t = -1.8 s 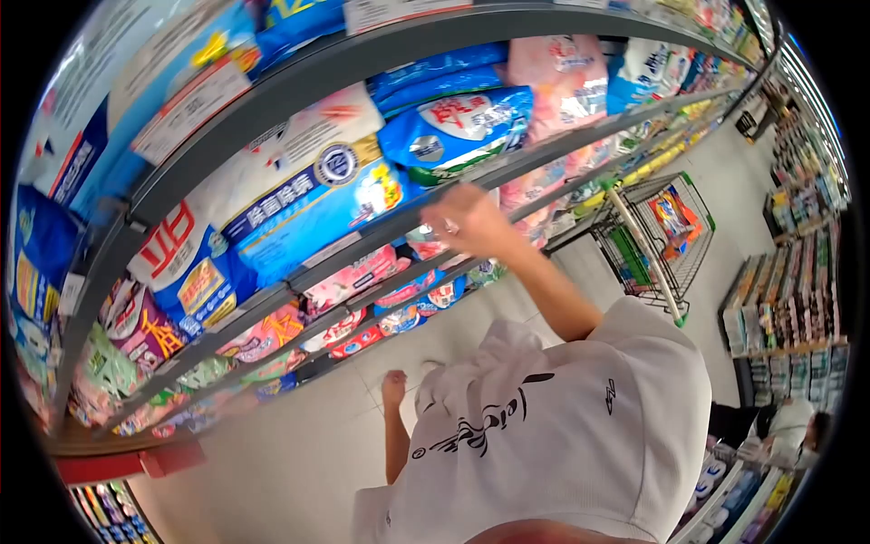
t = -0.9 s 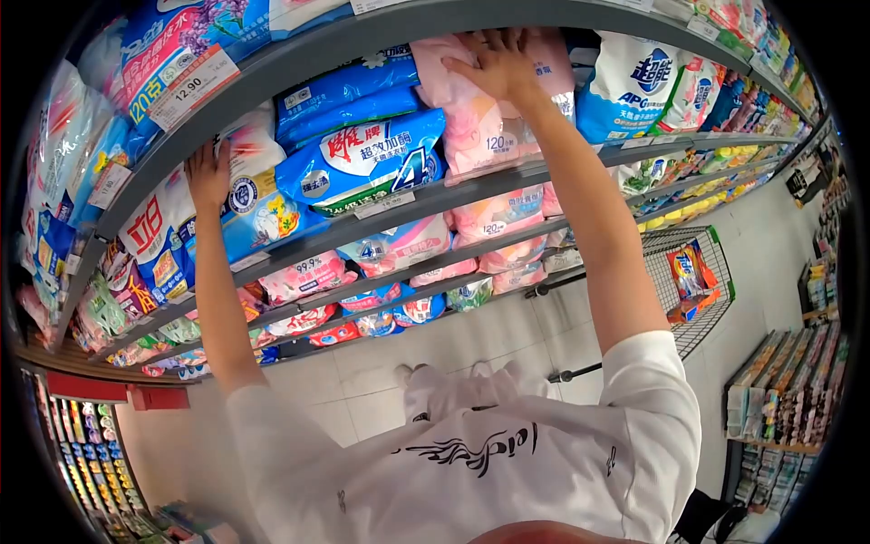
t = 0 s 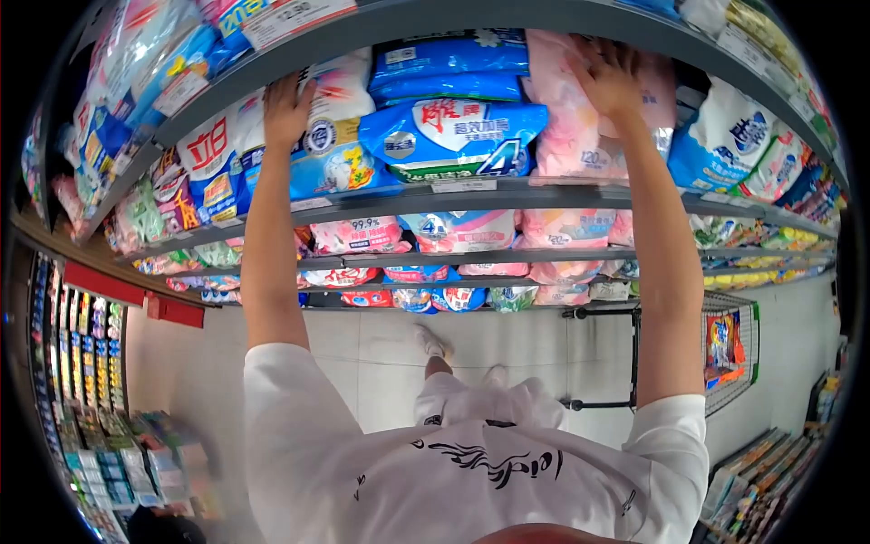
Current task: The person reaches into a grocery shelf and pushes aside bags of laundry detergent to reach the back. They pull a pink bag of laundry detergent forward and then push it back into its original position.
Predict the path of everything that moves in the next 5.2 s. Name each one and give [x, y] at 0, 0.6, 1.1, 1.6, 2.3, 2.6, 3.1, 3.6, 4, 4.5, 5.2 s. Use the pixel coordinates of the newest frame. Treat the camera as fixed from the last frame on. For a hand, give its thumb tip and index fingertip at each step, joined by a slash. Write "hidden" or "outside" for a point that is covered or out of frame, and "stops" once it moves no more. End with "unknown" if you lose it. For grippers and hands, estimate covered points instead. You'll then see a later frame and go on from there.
right hand: [568, 63]/[574, 33] [569, 63]/[576, 35] [572, 61]/[592, 40] [572, 61]/[579, 33] [573, 62]/[574, 37] [574, 61]/[575, 36] [574, 63]/[575, 39] [574, 62]/[575, 39] [573, 63]/[576, 43] [583, 61]/[601, 40] [585, 59]/[605, 39]

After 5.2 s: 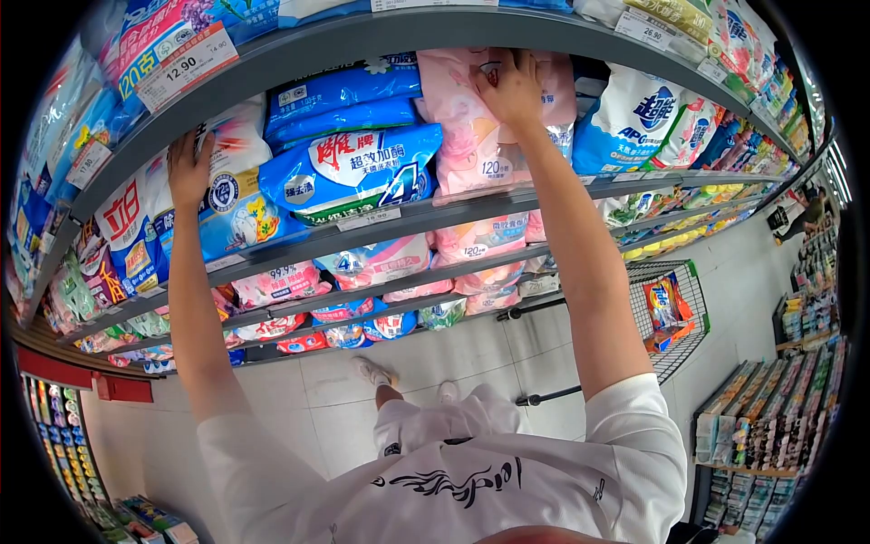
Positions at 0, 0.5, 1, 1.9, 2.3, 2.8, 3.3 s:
right hand: [477, 70]/[497, 46] [477, 71]/[495, 45] [500, 70]/[513, 56] [501, 63]/[514, 54] [507, 53]/[514, 40] [508, 36]/[513, 22] [496, 33]/[500, 20]

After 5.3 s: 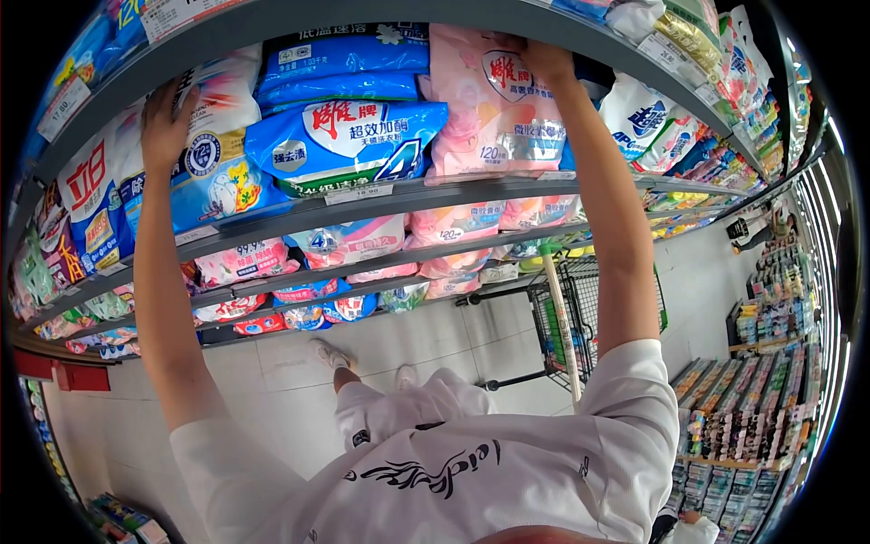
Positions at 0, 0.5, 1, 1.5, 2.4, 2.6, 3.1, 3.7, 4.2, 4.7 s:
right hand: [516, 35]/[520, 26] [512, 44]/[514, 30] [516, 29]/[520, 20] [520, 38]/[521, 24] [527, 79]/[523, 72] [525, 78]/[525, 72] [519, 72]/[529, 70] stops

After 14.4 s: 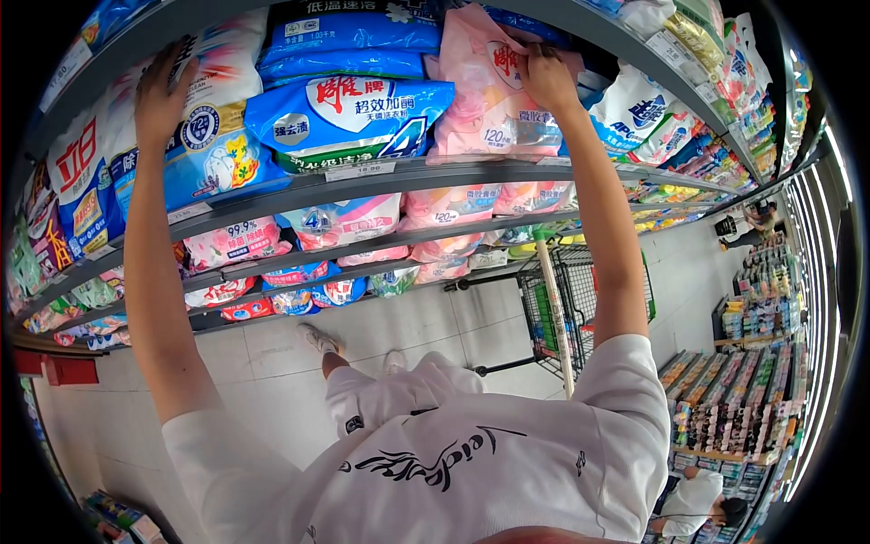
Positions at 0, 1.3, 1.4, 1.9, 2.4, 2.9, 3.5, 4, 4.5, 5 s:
right hand: [522, 58]/[529, 48] [521, 56]/[532, 52] [520, 56]/[532, 52] [520, 54]/[533, 52] [520, 54]/[534, 49] [519, 52]/[531, 50] [524, 47]/[541, 41] [528, 46]/[548, 38] [539, 36]/[539, 31] [535, 34]/[536, 31]

